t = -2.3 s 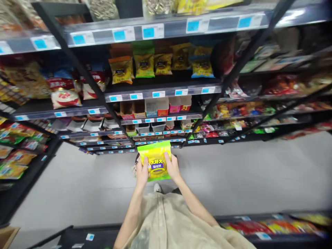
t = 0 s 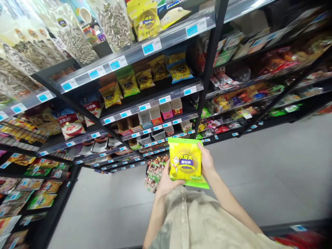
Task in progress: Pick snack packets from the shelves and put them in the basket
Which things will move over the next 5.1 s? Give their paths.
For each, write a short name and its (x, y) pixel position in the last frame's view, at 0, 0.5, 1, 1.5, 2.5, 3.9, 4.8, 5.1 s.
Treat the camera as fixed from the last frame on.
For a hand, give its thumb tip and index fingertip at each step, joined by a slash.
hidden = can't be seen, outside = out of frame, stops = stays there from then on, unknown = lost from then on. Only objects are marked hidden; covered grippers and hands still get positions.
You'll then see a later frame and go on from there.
left hand: (186, 182)/(172, 157) (181, 179)/(168, 159) (183, 180)/(172, 163) (184, 177)/(176, 163) stops
right hand: (196, 142)/(189, 146) (195, 142)/(187, 147) (197, 143)/(191, 148) (199, 142)/(192, 145) (190, 147)/(187, 145) (194, 144)/(188, 147) stops

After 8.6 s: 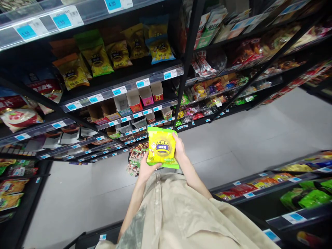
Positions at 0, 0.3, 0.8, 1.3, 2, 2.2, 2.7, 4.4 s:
yellow snack bag with green edges: (162, 147) (163, 147) (163, 147) (164, 148) (170, 145) (174, 145) (172, 154) (188, 150)
left hand: (161, 163)/(152, 151) (161, 163)/(152, 151) (162, 164)/(152, 152) (162, 164)/(153, 152) (165, 160)/(171, 149) (176, 155)/(173, 143) (182, 165)/(177, 159) (196, 164)/(199, 160)
right hand: (172, 132)/(167, 135) (172, 133)/(167, 135) (173, 133)/(168, 136) (172, 134)/(167, 136) (182, 132)/(175, 135) (185, 133)/(177, 131) (178, 150)/(176, 149) (194, 149)/(186, 146)

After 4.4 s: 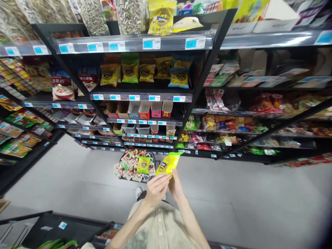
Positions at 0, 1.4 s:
yellow snack bag with green edges: (168, 167) (142, 141)
left hand: (168, 183)/(172, 180) (129, 150)/(130, 146)
right hand: (172, 168)/(169, 163) (139, 147)/(146, 140)

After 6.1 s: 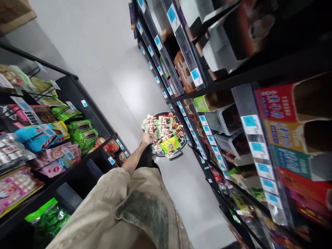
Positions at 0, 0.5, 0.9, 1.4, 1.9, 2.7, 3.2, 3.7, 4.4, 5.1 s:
small white and green snack packet: hidden (155, 150) (192, 217) outside outside outside outside outside outside outside
left hand: (153, 139)/(154, 139) (158, 158)/(155, 157) (190, 208)/(184, 202) outside/(207, 246) outside/(204, 242) outside outside outside outside outside

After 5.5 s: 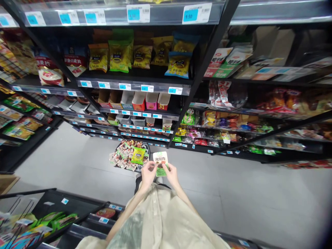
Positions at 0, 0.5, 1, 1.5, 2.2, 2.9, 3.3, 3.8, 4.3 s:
small white and green snack packet: (161, 163) (161, 165) (160, 165) (160, 165) (160, 166) (158, 168) (157, 168) (152, 163) (150, 165)

